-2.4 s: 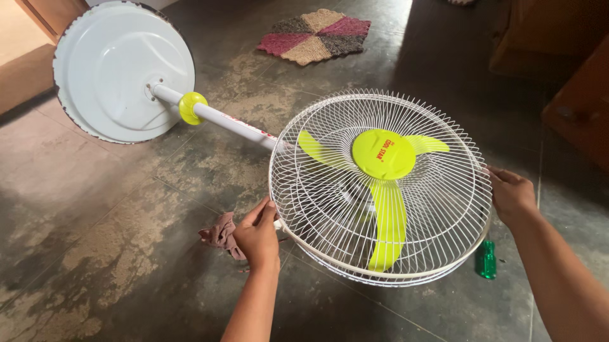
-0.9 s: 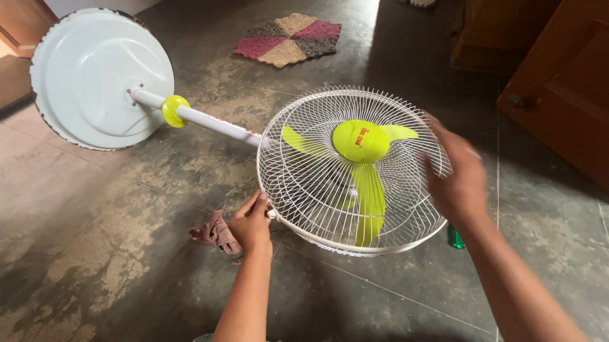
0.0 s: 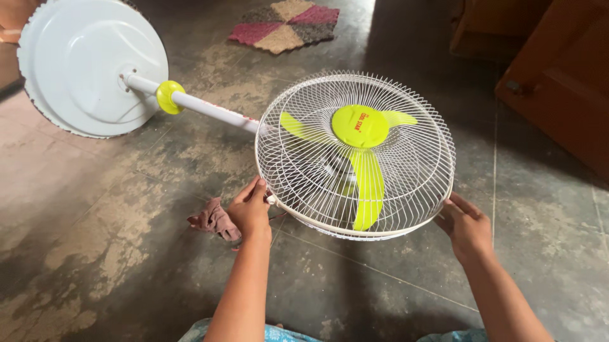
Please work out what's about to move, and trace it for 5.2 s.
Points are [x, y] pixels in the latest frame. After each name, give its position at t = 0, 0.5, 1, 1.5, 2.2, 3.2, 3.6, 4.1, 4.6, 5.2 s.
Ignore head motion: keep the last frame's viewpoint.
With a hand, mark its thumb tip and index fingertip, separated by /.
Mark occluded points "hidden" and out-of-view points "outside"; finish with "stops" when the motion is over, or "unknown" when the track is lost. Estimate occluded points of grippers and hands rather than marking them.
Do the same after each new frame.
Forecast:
left hand: [262, 180]/[260, 174] [262, 180]/[260, 176] [262, 179]/[261, 175] [263, 175]/[262, 171] [263, 178]/[262, 173] [263, 182]/[264, 174] [262, 188]/[264, 175] [272, 193]/[263, 180] stops
right hand: [448, 202]/[446, 195] [434, 219]/[437, 200] [418, 226]/[413, 216] [400, 231]/[407, 211] [394, 235]/[408, 218] [309, 231]/[294, 201] [309, 229]/[294, 200] [309, 226]/[294, 198] stops

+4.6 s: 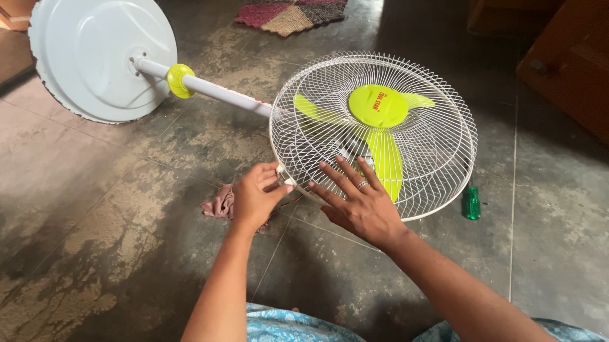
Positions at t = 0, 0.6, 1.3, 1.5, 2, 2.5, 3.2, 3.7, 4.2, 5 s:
left hand: [290, 187]/[278, 164] [289, 183]/[279, 162] [285, 182]/[278, 161] [285, 183]/[278, 162] [287, 175]/[277, 155] [287, 173]/[278, 154] [287, 176]/[278, 156] [286, 176]/[278, 157] [286, 172]/[261, 166] [289, 171]/[264, 169]
right hand: [324, 214]/[310, 184] [325, 210]/[313, 180] [291, 190]/[281, 160] [290, 189]/[282, 161] [468, 128]/[464, 115] [483, 203]/[488, 192] [499, 176]/[500, 177] [273, 141]/[268, 129] [266, 154]/[256, 144] [273, 146]/[265, 147]

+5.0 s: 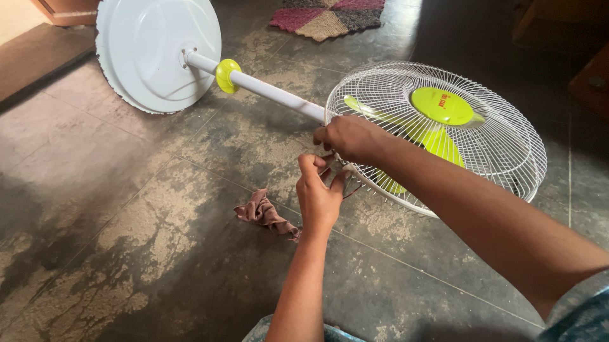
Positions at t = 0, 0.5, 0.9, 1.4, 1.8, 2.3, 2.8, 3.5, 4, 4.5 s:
white pedestal fan with lime-green blades: [436, 130] [436, 130] [435, 130] [433, 130] [435, 129] [435, 129] [433, 129] [434, 130] [436, 130] [421, 122]
left hand: [347, 168]/[323, 164] [348, 169]/[323, 164] [345, 169]/[322, 162] [345, 170]/[324, 161] [345, 170]/[325, 162] [342, 171]/[323, 164] [340, 170]/[322, 164] [322, 159]/[312, 153] [276, 163]/[274, 159] [289, 178]/[293, 170]
right hand: [329, 143]/[320, 143] [330, 141]/[324, 145] [332, 145]/[323, 148] [341, 162]/[326, 152] [349, 174]/[329, 156] [357, 176]/[335, 150] [352, 172]/[340, 152] stops

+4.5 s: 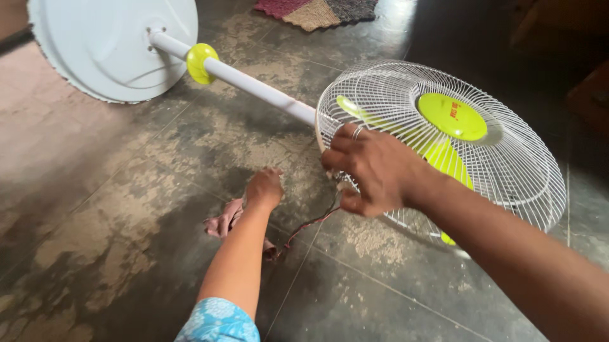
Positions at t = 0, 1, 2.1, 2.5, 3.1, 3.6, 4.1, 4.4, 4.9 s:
white pedestal fan with lime-green blades: [441, 143] [451, 146] [455, 155] [455, 155] [454, 154] [454, 151] [455, 153] stops
left hand: [275, 182]/[280, 174] [310, 157]/[307, 150] [319, 169]/[315, 166] [321, 174]/[314, 170] [323, 165]/[318, 163] [323, 167]/[314, 163] [323, 166]/[314, 168] [317, 178]/[308, 163] [321, 169]/[302, 170]
right hand: [351, 197]/[338, 170] [353, 202]/[333, 175] [353, 211]/[329, 182] [350, 211]/[326, 179] [352, 203]/[330, 176] [351, 206]/[325, 170] [353, 203]/[329, 174] stops

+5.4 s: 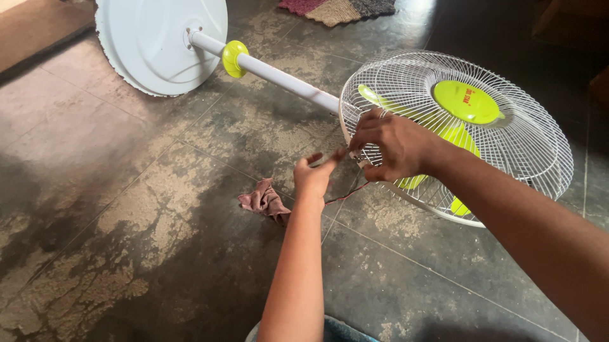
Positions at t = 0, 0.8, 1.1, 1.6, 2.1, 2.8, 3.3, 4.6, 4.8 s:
left hand: [343, 149]/[321, 154] [341, 148]/[319, 154] [342, 151]/[317, 158] [348, 157]/[314, 159] [340, 145]/[323, 149] [337, 142]/[340, 145] [335, 143]/[338, 145] [345, 146]/[337, 149] [344, 152]/[316, 153]
right hand: [368, 170]/[354, 150] [369, 168]/[358, 150] [370, 169]/[358, 149] [370, 168]/[357, 148] [369, 169]/[356, 148] [370, 165]/[359, 146] [370, 168]/[361, 135] [369, 162]/[359, 148] [370, 164]/[361, 149]

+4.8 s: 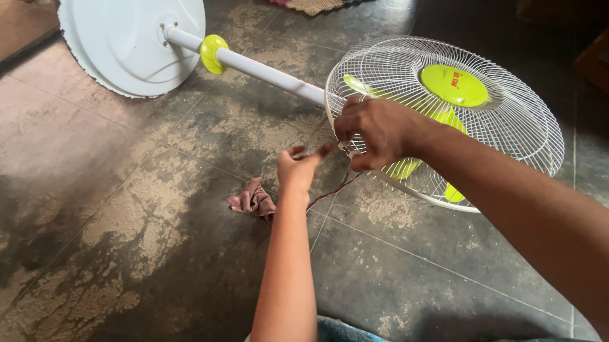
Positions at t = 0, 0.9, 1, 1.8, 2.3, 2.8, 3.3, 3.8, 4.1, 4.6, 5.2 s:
left hand: [331, 146]/[302, 149] [329, 138]/[319, 138] [331, 142]/[319, 140] [332, 142]/[319, 142] [334, 143]/[313, 139] [334, 144]/[315, 142] [334, 144]/[320, 142] [331, 150]/[316, 146] [332, 146]/[317, 146] [331, 149]/[315, 140] [333, 148]/[318, 145]

